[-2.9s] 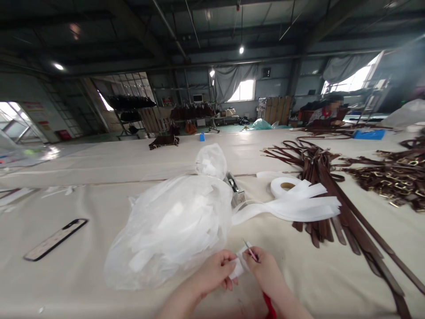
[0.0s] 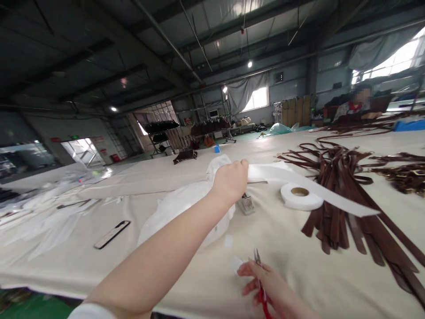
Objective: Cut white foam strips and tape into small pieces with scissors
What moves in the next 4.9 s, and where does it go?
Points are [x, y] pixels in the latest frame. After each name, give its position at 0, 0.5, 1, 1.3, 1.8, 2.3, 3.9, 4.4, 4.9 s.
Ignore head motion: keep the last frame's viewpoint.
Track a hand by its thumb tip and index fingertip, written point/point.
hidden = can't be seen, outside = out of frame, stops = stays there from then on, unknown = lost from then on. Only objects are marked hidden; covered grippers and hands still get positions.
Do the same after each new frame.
small scissors with red ribbon: [259, 269] [230, 254] [213, 284] [200, 309] outside outside hidden hidden [203, 266]
bundle of white foam strips: [259, 174] [120, 235] outside outside outside outside [79, 243] [165, 271] [166, 292]
left hand: [238, 173]/[242, 171] [138, 228]/[152, 223] outside outside outside outside [137, 223]/[148, 221] [176, 291]/[181, 290] unknown
right hand: [247, 258]/[244, 273] [226, 241]/[221, 251] unknown

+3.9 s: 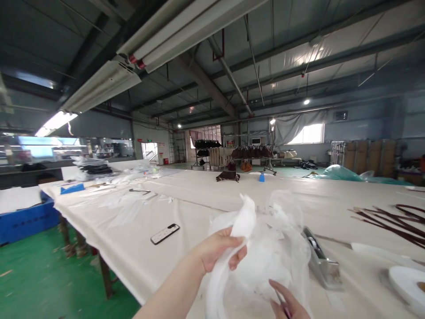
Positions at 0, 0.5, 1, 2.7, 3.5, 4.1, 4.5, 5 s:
small scissors with red ribbon: hidden hidden outside outside [275, 303] outside outside outside
bundle of white foam strips: [229, 253] outside outside outside outside outside outside outside
left hand: [243, 245]/[243, 244] outside unknown

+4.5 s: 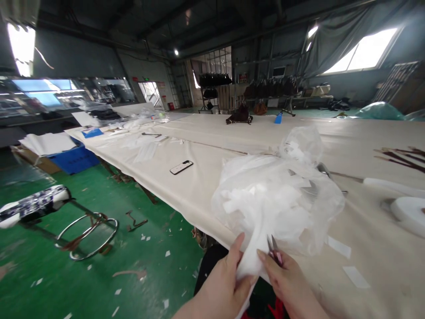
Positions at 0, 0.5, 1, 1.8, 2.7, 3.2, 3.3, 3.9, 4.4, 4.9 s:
small scissors with red ribbon: [274, 253] [275, 247] [275, 266] [265, 268] [257, 261] [259, 237] [260, 231] [256, 230] stops
bundle of white foam strips: [251, 255] [252, 254] [246, 248] [238, 262] [242, 257] [235, 247] [235, 246] [231, 246] stops
left hand: [250, 280]/[248, 242] [253, 263]/[252, 261] [246, 257]/[239, 258] [245, 256]/[242, 256] [251, 255]/[250, 260] [253, 235]/[252, 239] [252, 233]/[252, 236] [252, 236]/[249, 235] [250, 232]/[248, 230] [248, 231]/[243, 230]
right hand: [258, 250]/[265, 265] [259, 247]/[263, 256] [280, 260]/[273, 281] [260, 260]/[263, 283] [254, 253]/[254, 275] [253, 227]/[261, 249] [255, 224]/[261, 245] [252, 225]/[260, 244] [253, 218]/[260, 238] [253, 216]/[258, 235]

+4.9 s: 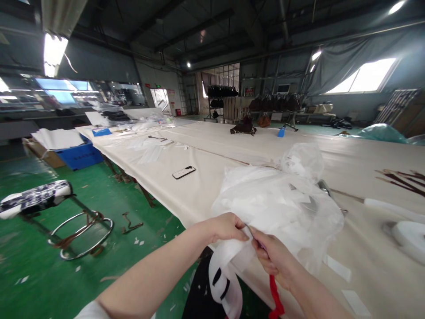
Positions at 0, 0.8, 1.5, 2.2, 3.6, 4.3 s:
small scissors with red ribbon: [255, 239] [259, 238] [249, 237] [243, 235] [248, 240] [253, 240]
bundle of white foam strips: [228, 253] [217, 239] [213, 245] [214, 245] [213, 254] [216, 250]
left hand: [247, 242]/[242, 240] [237, 215]/[235, 218] [235, 224]/[234, 217] [236, 230]/[236, 230] [243, 236]/[244, 239] [247, 234]/[249, 238]
right hand: [252, 227]/[256, 247] [258, 228]/[260, 251] [246, 225]/[248, 246] [241, 226]/[245, 247] [243, 230]/[249, 250] [250, 230]/[254, 252]

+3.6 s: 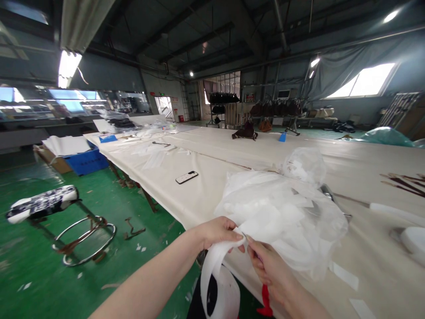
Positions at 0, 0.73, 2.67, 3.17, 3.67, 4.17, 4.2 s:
small scissors with red ribbon: [251, 245] [256, 245] [308, 233] [253, 214] [249, 201] [349, 249] [352, 254]
bundle of white foam strips: [216, 259] [219, 255] [225, 272] [234, 245] [238, 267] [245, 300] [249, 304]
large plastic bag of foam pieces: [281, 217] [281, 217] [268, 215] [266, 204] [267, 200] [270, 206] [270, 206]
left hand: [246, 240]/[247, 244] [250, 238]/[252, 242] [242, 254]/[241, 257] [242, 229]/[244, 234] unknown
right hand: [246, 235]/[252, 255] [253, 235]/[257, 258] [306, 243]/[315, 246] [256, 219]/[254, 218] [249, 205]/[251, 200] [339, 253]/[348, 264] [339, 257]/[349, 269]

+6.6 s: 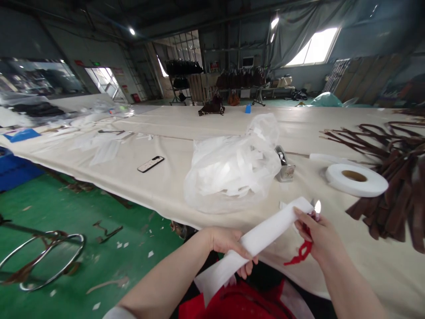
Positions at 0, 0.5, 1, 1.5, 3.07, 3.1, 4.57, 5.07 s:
small scissors with red ribbon: [316, 215] [322, 215] [291, 249] [275, 257] [266, 245] [266, 243] [226, 186] [232, 182]
bundle of white foam strips: [256, 244] [259, 234] [249, 242] [252, 244] [252, 244] [250, 242] [195, 204] [194, 205]
left hand: [253, 259]/[258, 264] [250, 239]/[252, 250] [255, 237]/[256, 246] [261, 239]/[256, 242] [264, 239]/[260, 246] [264, 237]/[260, 244] [223, 185]/[221, 191] [220, 183]/[219, 188]
right hand: [294, 209]/[304, 220] [299, 209]/[313, 218] [283, 244]/[279, 255] [279, 249]/[272, 269] [268, 241]/[263, 256] [268, 239]/[262, 253] [221, 180]/[226, 191] [230, 177]/[229, 186]

